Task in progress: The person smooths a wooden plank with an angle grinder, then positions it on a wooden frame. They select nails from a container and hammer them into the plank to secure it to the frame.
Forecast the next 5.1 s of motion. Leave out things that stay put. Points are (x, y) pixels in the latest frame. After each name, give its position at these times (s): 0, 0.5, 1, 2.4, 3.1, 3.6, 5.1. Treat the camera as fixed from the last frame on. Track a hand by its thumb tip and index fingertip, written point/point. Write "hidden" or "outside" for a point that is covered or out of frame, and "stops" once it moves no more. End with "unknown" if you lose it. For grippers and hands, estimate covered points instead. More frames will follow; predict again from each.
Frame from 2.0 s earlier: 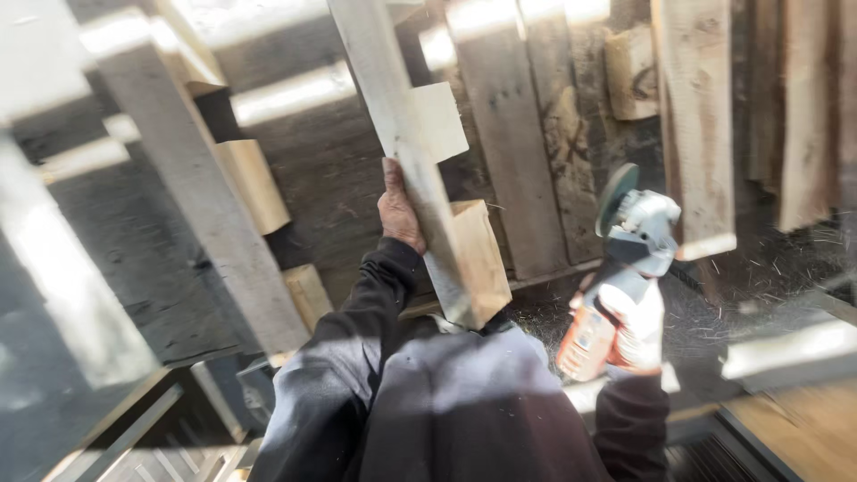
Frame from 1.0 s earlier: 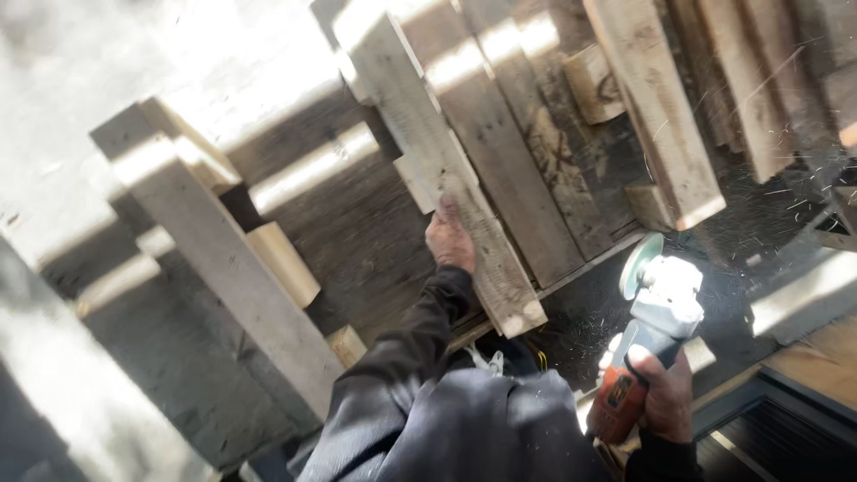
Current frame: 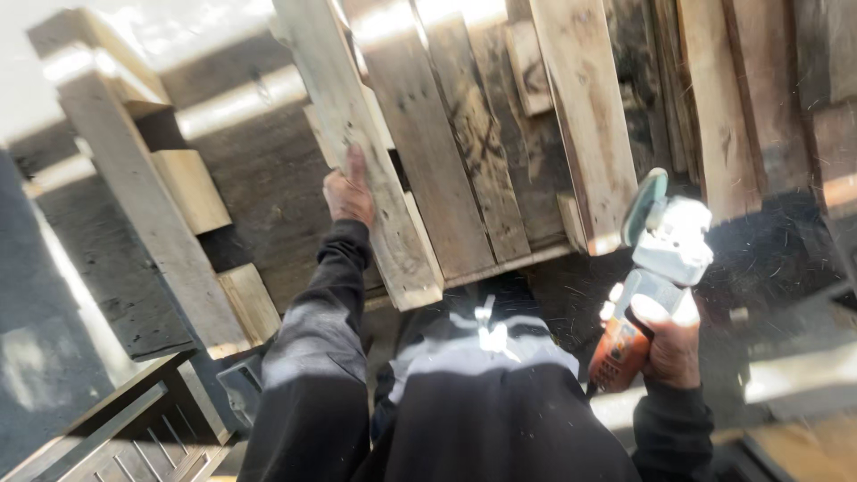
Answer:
angle grinder with orange body: (653, 285) (661, 287) (705, 264) (717, 231) (689, 209) (685, 223) (632, 174)
brown wooden plank with three blocks: (578, 74) (578, 74) (558, 69) (538, 103) (525, 105) (527, 118) (530, 116)
left hand: (359, 137)/(353, 179) (401, 168)/(364, 150) (531, 131)/(548, 159) (475, 175)/(488, 212) (494, 215)/(480, 161) (497, 216)/(487, 173) (507, 226)/(492, 176)
right hand: (643, 305)/(640, 275) (646, 304)/(640, 282) (695, 279)/(690, 258) (699, 255)/(702, 232) (668, 241)/(678, 220) (661, 257)/(680, 211) (645, 200)/(653, 134)

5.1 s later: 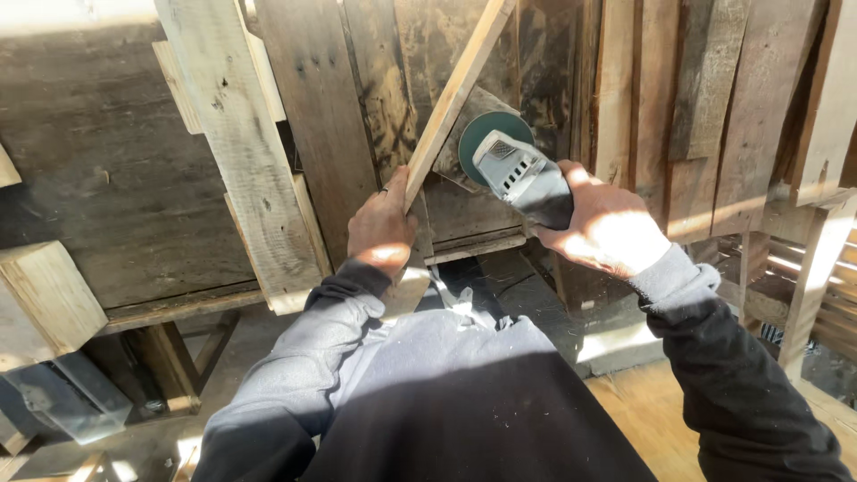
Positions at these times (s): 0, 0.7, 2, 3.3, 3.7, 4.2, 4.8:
angle grinder with orange body: (538, 191) (538, 154) (526, 208) (543, 138) (558, 132) (564, 175) (505, 320)
brown wooden plank with three blocks: (451, 114) (446, 119) (445, 116) (439, 114) (432, 115) (424, 116) (423, 149)
left hand: (410, 221)/(401, 164) (413, 215)/(400, 163) (411, 219)/(396, 161) (410, 219)/(392, 165) (405, 215)/(394, 160) (394, 211)/(379, 172) (438, 170)/(422, 117)
right hand: (545, 219)/(563, 156) (546, 206)/(564, 146) (527, 253)/(543, 200) (553, 193)/(572, 134) (565, 190)/(588, 127) (560, 218)/(581, 170) (490, 353)/(515, 315)

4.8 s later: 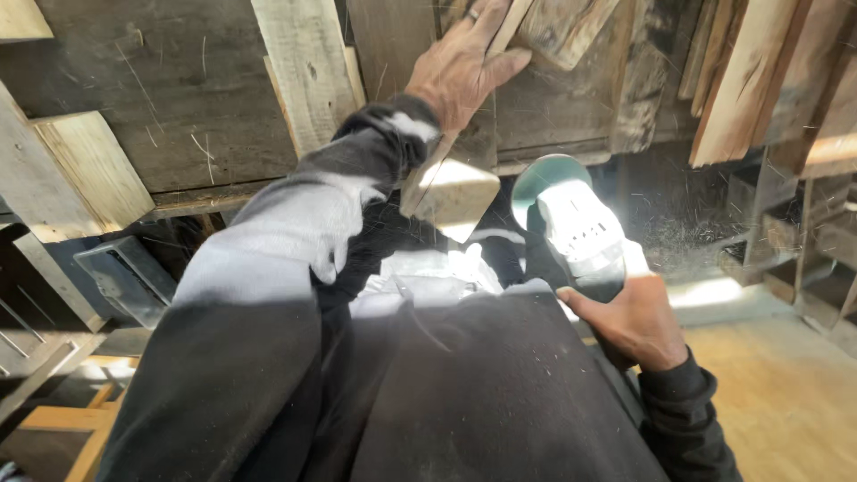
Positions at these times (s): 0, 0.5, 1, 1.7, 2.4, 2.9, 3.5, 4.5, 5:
angle grinder with orange body: (587, 257) (516, 298) (486, 293) (490, 292) (525, 319) (511, 301) (587, 311) outside outside
brown wooden plank with three blocks: (509, 33) (464, 139) (471, 136) (471, 131) (478, 119) (501, 81) outside outside outside
left hand: (525, 62)/outside (528, 45)/(527, 39) (531, 46)/(525, 45) (527, 51)/(516, 52) (527, 53)/(516, 43) (525, 60)/(517, 23) (527, 63)/outside (610, 21)/outside (618, 16)/outside
right hand: (564, 294)/(599, 253) (495, 332)/(537, 285) (472, 333)/(512, 289) (477, 330)/(518, 294) (496, 345)/(545, 305) (487, 325)/(534, 286) (552, 326)/(591, 295) outside outside

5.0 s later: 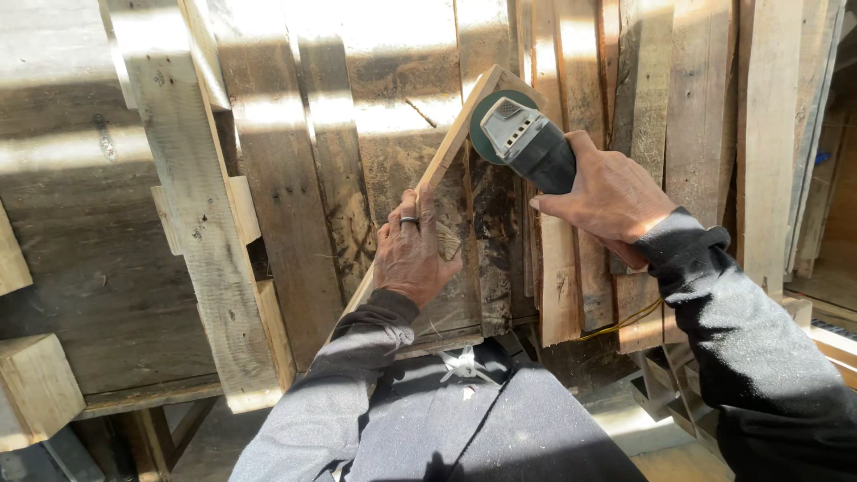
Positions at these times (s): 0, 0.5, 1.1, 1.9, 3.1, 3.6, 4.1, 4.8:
angle grinder with orange body: (542, 157) (568, 135) (564, 115) (591, 167) (599, 292) (614, 307) (618, 329) (585, 329)
brown wooden plank with three blocks: (408, 221) (411, 223) (410, 226) (405, 227) (386, 220) (436, 221) (430, 220) (295, 253)
left hand: (459, 255)/(420, 184) (462, 254)/(423, 183) (458, 265)/(419, 191) (444, 270)/(407, 200) (376, 288)/(345, 250) (429, 301)/(412, 261) (410, 276)/(344, 238) (101, 242)/(118, 226)
right hand: (552, 204)/(576, 154) (563, 184)/(595, 130) (569, 163)/(597, 117) (584, 212)/(607, 172) (587, 309)/(593, 279) (602, 324)/(603, 304) (606, 344)/(608, 319) (575, 339)/(578, 310)

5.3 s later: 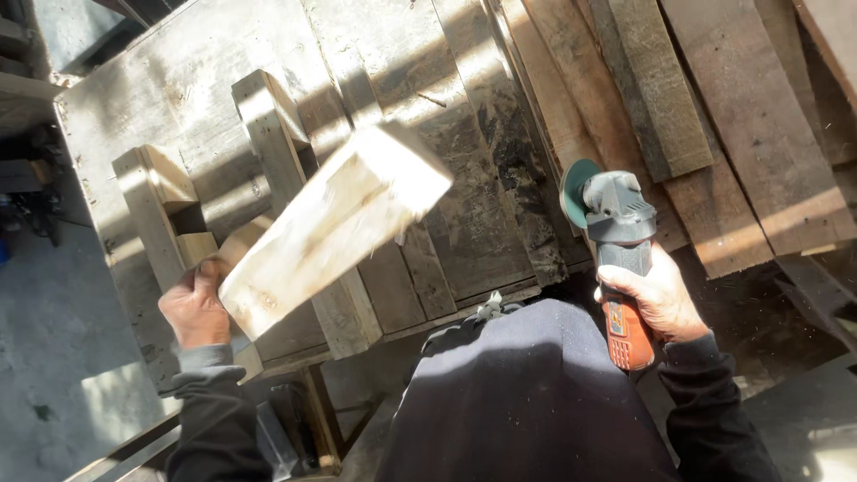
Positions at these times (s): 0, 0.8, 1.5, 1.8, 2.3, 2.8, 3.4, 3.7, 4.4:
angle grinder with orange body: (621, 257) (672, 263) (670, 318) (675, 341) (675, 346) (692, 367) (652, 468) (639, 412) (538, 369)
brown wooden plank with three blocks: (308, 248) (401, 97) (454, 174) (465, 147) (471, 159) (478, 193) stops
left hand: (212, 257)/(219, 260) (376, 66)/(348, 71) (475, 177)/(423, 161) (480, 168)/(435, 151) (482, 181)/(435, 163) (572, 395)/(579, 341) outside (549, 480)/(572, 439) (564, 387)/(574, 375)
right hand: (605, 271)/(612, 253) (665, 270)/(665, 251) (662, 334)/(658, 313) (662, 355)/(663, 337) (663, 365)/(668, 338) (678, 376)/(676, 355) (661, 470)/(648, 435) (619, 418)/(629, 399) (534, 401)/(563, 369)

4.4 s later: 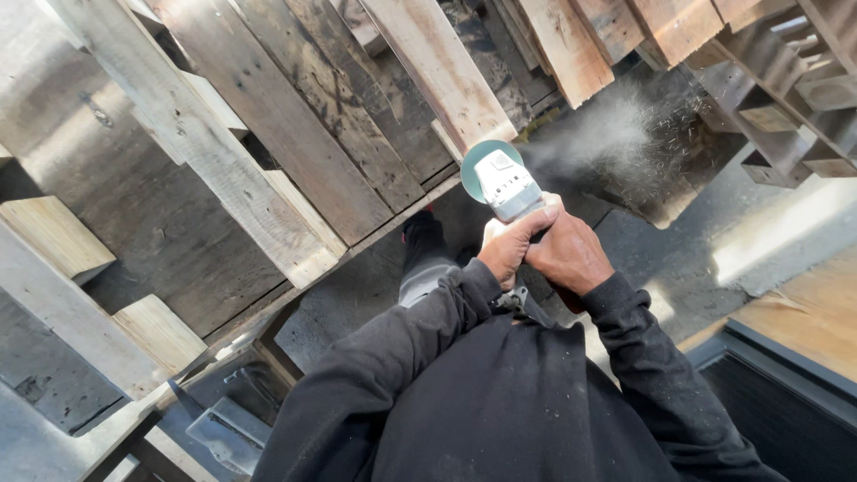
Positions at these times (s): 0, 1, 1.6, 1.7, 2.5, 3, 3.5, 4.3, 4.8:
angle grinder with orange body: (517, 204) (507, 216) (638, 199) (652, 193) (676, 118) (665, 94) (665, 94) hidden hidden
pale wooden plank with three blocks: (181, 127) (181, 127) (181, 127) (181, 127) (181, 127) (181, 127) (154, 93) (157, 83) (137, 88)
brown wooden plank with three blocks: (415, 33) (415, 33) (415, 33) (415, 33) (415, 33) (415, 33) outside outside outside
left hand: (547, 209)/(549, 200) (535, 231)/(535, 229) (661, 199)/(654, 199) (675, 192)/(670, 195) (697, 139)/(677, 148) (550, 142)/(538, 126) (218, 116)/(114, 129) (155, 119)/(87, 140) (46, 291)/outside
right hand: (520, 237)/(538, 198) (516, 249)/(529, 215) (638, 212)/(641, 186) (653, 203)/(655, 182) (676, 134)/(680, 113) (558, 161)/(547, 142) (402, 9)/outside outside unknown

